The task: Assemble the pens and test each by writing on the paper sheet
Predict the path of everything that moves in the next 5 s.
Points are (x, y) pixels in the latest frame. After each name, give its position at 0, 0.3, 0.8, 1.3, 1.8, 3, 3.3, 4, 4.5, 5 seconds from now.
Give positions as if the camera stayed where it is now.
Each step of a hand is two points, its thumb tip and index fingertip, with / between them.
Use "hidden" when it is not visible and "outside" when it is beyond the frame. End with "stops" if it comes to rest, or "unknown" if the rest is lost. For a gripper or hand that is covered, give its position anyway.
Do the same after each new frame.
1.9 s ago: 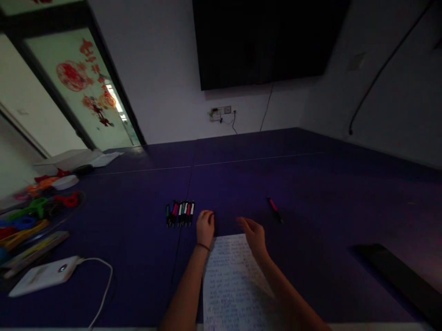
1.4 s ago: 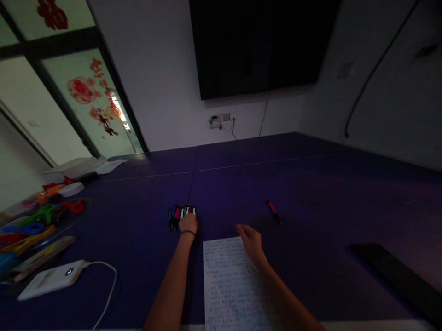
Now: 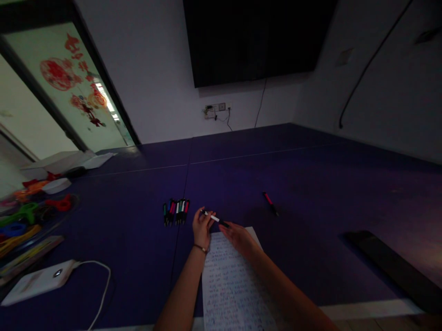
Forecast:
white pen barrel: (214, 218) (228, 220) (228, 220) (223, 219) (220, 218) (223, 220) (226, 220) (227, 224) (222, 221) (222, 222)
black pen grip section: (224, 223) (237, 219) (238, 220) (234, 219) (231, 218) (232, 222) (235, 222) (241, 221) (233, 224) (231, 229)
left hand: (210, 214)/(205, 208) (224, 222)/(220, 223) (224, 223)/(220, 223) (218, 218)/(215, 220) (214, 216)/(212, 224) (217, 217)/(215, 222) (220, 219)/(219, 221) (222, 220)/(220, 232) (218, 219)/(217, 219) (218, 218)/(218, 219)
right hand: (231, 222)/(226, 224) (241, 216)/(238, 220) (243, 215)/(238, 218) (239, 216)/(236, 223) (236, 218)/(232, 218) (233, 219)/(233, 223) (235, 219)/(236, 223) (234, 221)/(236, 222) (231, 223)/(230, 226) (228, 227)/(230, 230)

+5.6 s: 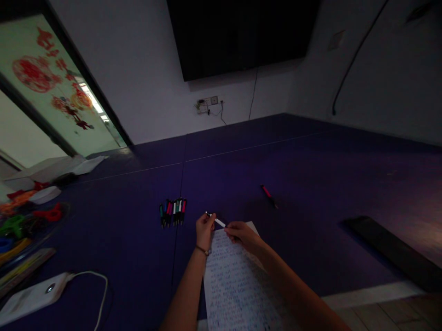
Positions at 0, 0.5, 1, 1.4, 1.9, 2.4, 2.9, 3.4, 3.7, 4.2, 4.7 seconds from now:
white pen barrel: (219, 222) (217, 223) (216, 217) (207, 211) (218, 204) (222, 206) (221, 208) (219, 204) (219, 204) (221, 208) (221, 209)
thin pen refill: hidden hidden hidden (221, 221) (226, 207) (230, 207) (219, 203) (207, 199) (200, 198) (213, 205) (214, 209)
left hand: (215, 215)/(212, 222) (214, 215)/(212, 224) (219, 216)/(218, 220) (209, 209)/(210, 212) (223, 208)/(222, 208) (225, 208)/(224, 207) (216, 202)/(216, 205) (212, 200)/(211, 203) (207, 203)/(206, 204) (212, 211)/(212, 210) (232, 244)/(231, 243)
right hand: (225, 228)/(227, 234) (224, 226)/(223, 235) (222, 231)/(229, 229) (227, 225)/(226, 228) (230, 214)/(225, 213) (231, 212)/(226, 212) (221, 213)/(221, 220) (216, 211)/(214, 213) (217, 211)/(216, 213) (220, 202)/(218, 205) (221, 228)/(221, 221)

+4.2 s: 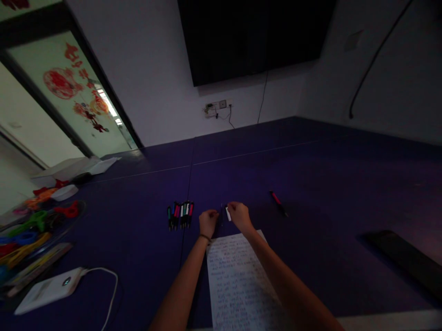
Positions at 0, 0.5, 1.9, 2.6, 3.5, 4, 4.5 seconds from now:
black pen grip section: hidden (236, 244) (232, 214) stops
left hand: (219, 216)/(219, 215) (239, 251)/(238, 251) (241, 245)/(239, 250) (240, 247)/(240, 249) (238, 249)/(240, 249) (237, 249)/(240, 250) (236, 282)/(236, 267)
right hand: (227, 207)/(225, 210) (229, 234)/(229, 227) (233, 206)/(235, 210) (238, 203)/(235, 197) unknown

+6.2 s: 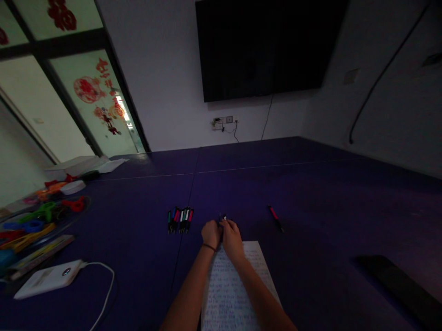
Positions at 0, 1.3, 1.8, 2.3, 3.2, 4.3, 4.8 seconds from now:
white pen barrel: (224, 218) (224, 218) (224, 218) (224, 218) (215, 220) (214, 223) (211, 224)
thin pen refill: (219, 219) (203, 224) (205, 224) (211, 224) (242, 214) (226, 223) (228, 217)
right hand: (226, 231)/(220, 221) (223, 231)/(223, 228) (224, 231)/(223, 228) (221, 233)/(218, 232) (237, 221)/(236, 224) (224, 226)/(221, 227) (230, 221)/(224, 219)

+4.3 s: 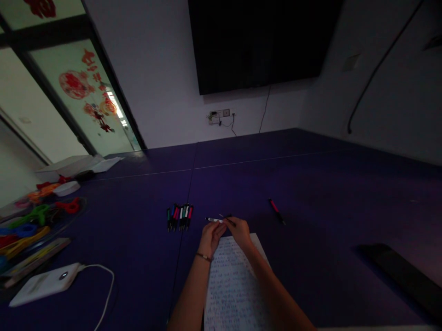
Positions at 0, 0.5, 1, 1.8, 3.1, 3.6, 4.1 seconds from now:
white pen barrel: (215, 220) (211, 220) (211, 218) (206, 219) (200, 219) stops
thin pen refill: (227, 219) (228, 212) (224, 217) hidden (214, 214) stops
left hand: (219, 223)/(219, 224) (215, 222)/(216, 221) (212, 221)/(213, 218) (210, 221)/(209, 219) (204, 220)/(204, 217) stops
right hand: (225, 221)/(222, 223) (230, 217)/(225, 214) (229, 221)/(225, 223) (233, 216)/(231, 207) (233, 219)/(231, 221) stops

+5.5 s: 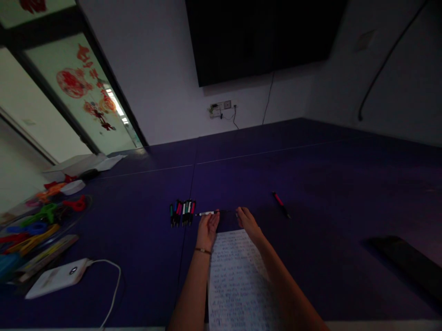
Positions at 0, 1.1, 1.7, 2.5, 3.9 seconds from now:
right hand: (237, 209)/(235, 210) (237, 212)/(234, 210) (236, 217)/(231, 216) (231, 214)/(229, 217) (228, 217)/(230, 225)

